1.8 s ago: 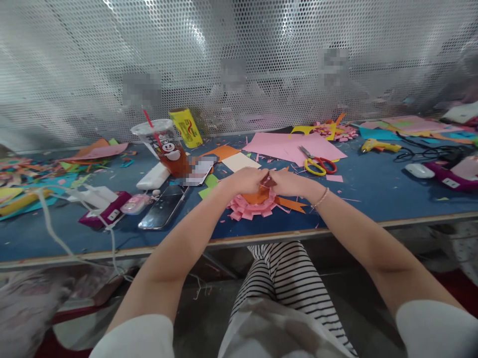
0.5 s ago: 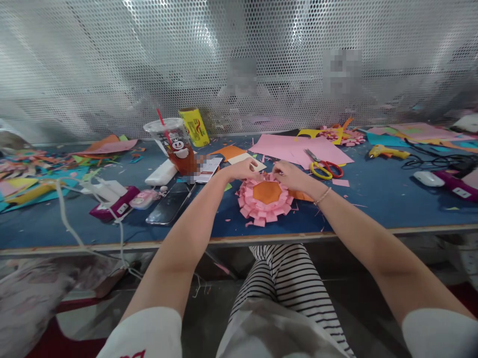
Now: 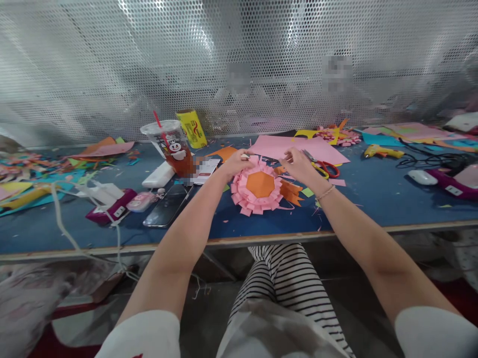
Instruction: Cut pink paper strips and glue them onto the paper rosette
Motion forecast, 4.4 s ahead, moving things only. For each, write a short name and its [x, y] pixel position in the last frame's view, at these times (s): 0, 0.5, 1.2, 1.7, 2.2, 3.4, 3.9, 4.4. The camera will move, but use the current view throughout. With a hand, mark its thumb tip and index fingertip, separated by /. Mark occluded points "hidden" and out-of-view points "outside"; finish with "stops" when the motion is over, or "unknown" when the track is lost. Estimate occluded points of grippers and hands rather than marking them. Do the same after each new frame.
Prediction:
pink and orange paper rosette: [259, 186] [260, 163] [269, 160] [272, 162] [275, 174] [267, 191] stops
left hand: [255, 168]/[255, 156] [247, 150]/[243, 143] [250, 146]/[247, 147] [252, 154]/[246, 149] [247, 141]/[251, 152] [262, 177]/[268, 176] [264, 178]/[267, 179] [258, 182]/[264, 185]
right hand: [281, 161]/[284, 155] [284, 152]/[286, 150] [281, 158]/[283, 152] [283, 158]/[287, 149] [283, 167]/[281, 164] [279, 176]/[274, 175] [280, 178]/[272, 178] [279, 182]/[275, 184]

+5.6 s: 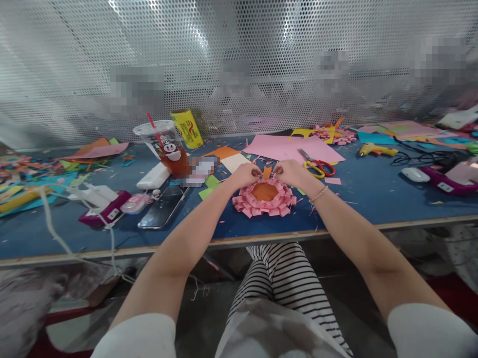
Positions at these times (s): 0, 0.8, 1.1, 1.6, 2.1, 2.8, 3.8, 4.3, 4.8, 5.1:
left hand: [256, 180]/[262, 177] [256, 180]/[260, 180] [256, 182]/[261, 182] [254, 180]/[260, 179] [252, 181]/[259, 181] [255, 181]/[259, 181] [256, 180]/[260, 182] [257, 179]/[259, 180] [259, 173]/[261, 173] [249, 169]/[251, 169]
right hand: [279, 176]/[274, 174] [274, 180]/[272, 180] [275, 184]/[271, 187] [281, 184]/[273, 186] unknown

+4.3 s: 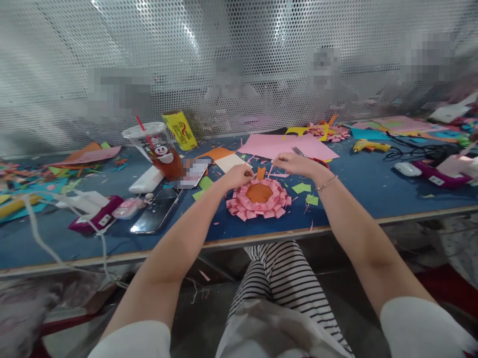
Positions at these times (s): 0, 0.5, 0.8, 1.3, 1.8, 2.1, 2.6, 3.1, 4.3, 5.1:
pink and orange paper rosette: [259, 195] [260, 192] [253, 187] [251, 189] [250, 191] [250, 191] [245, 196] [243, 199] stops
left hand: [252, 179]/[254, 180] [253, 173]/[255, 173] [243, 169]/[246, 169] [254, 176]/[261, 174] [257, 177]/[262, 180] [257, 179]/[261, 181] [253, 182]/[254, 186] [252, 185]/[251, 189] [235, 189]/[235, 188] [243, 193]/[248, 183]
right hand: [271, 167]/[277, 172] [271, 178]/[271, 179] [272, 177]/[276, 179] [269, 180]/[266, 180] [267, 180]/[266, 181] [265, 182]/[266, 183] [266, 186]/[263, 192] [265, 191]/[260, 197] [257, 186]/[254, 179] [258, 193]/[252, 178]

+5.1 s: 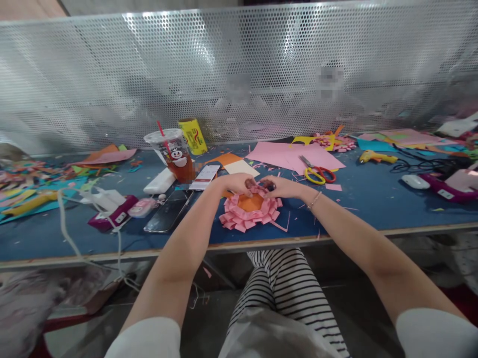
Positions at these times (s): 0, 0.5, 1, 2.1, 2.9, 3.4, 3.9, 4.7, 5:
pink and orange paper rosette: [250, 204] [251, 212] [254, 206] [264, 163] [270, 162] stops
left hand: [251, 197]/[256, 188] [252, 196]/[262, 191] [254, 188]/[260, 184] [248, 155]/[243, 151] [258, 166]/[253, 153] [260, 169]/[253, 156] [262, 168]/[253, 156] [262, 169]/[252, 156] [258, 160]/[253, 155]
right hand: [266, 198]/[260, 184] [266, 188]/[261, 181] [268, 174]/[267, 176] [282, 157]/[286, 163] [286, 152]/[285, 154] [286, 150]/[286, 157] [285, 153]/[286, 158] [288, 154]/[291, 161] [290, 153]/[294, 161]

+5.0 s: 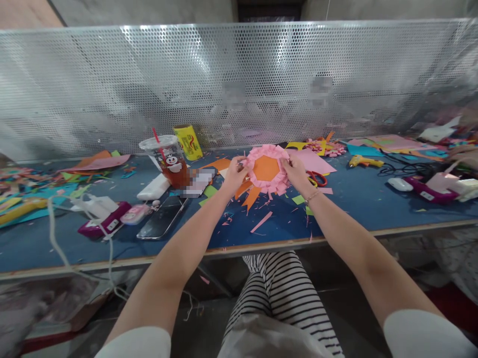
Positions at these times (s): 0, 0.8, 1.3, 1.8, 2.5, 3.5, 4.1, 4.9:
pink and orange paper rosette: [267, 169] [261, 167] [264, 165] [257, 155] [261, 151] [264, 152] [261, 160] [264, 163]
left hand: [253, 165]/[248, 161] [248, 164]/[244, 163] [250, 166]/[248, 161] [250, 166]/[246, 161] [257, 167]/[253, 163] [260, 170]/[258, 168] [249, 162]/[248, 161] [245, 163]/[247, 161]
right hand: [282, 159]/[287, 167] [280, 160]/[283, 167] [279, 162]/[281, 162] [284, 158]/[290, 151] [269, 168]/[274, 158] [275, 162]/[278, 160] [275, 164]/[282, 157] [279, 163]/[285, 162]

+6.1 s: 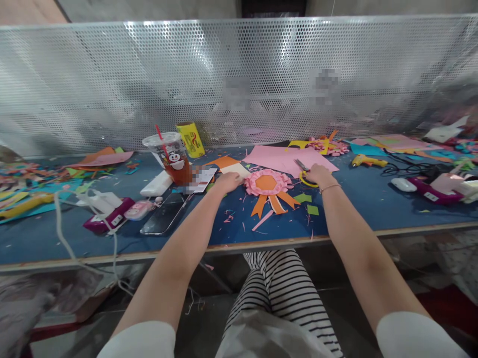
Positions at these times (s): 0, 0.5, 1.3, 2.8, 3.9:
red and yellow scissors: [307, 173] [318, 155] [298, 161] [301, 163] [287, 166]
pink paper sheet: [275, 159] [275, 159] [275, 159] [247, 161] [231, 128]
left hand: [245, 179]/[239, 181] [243, 179]/[240, 181] [244, 178]/[241, 176] [237, 170]/[238, 165] [228, 157]/[221, 151]
right hand: [302, 174]/[313, 171] [309, 161]/[317, 164] [299, 167]/[305, 162] [299, 167]/[304, 163] [278, 166]/[282, 172]

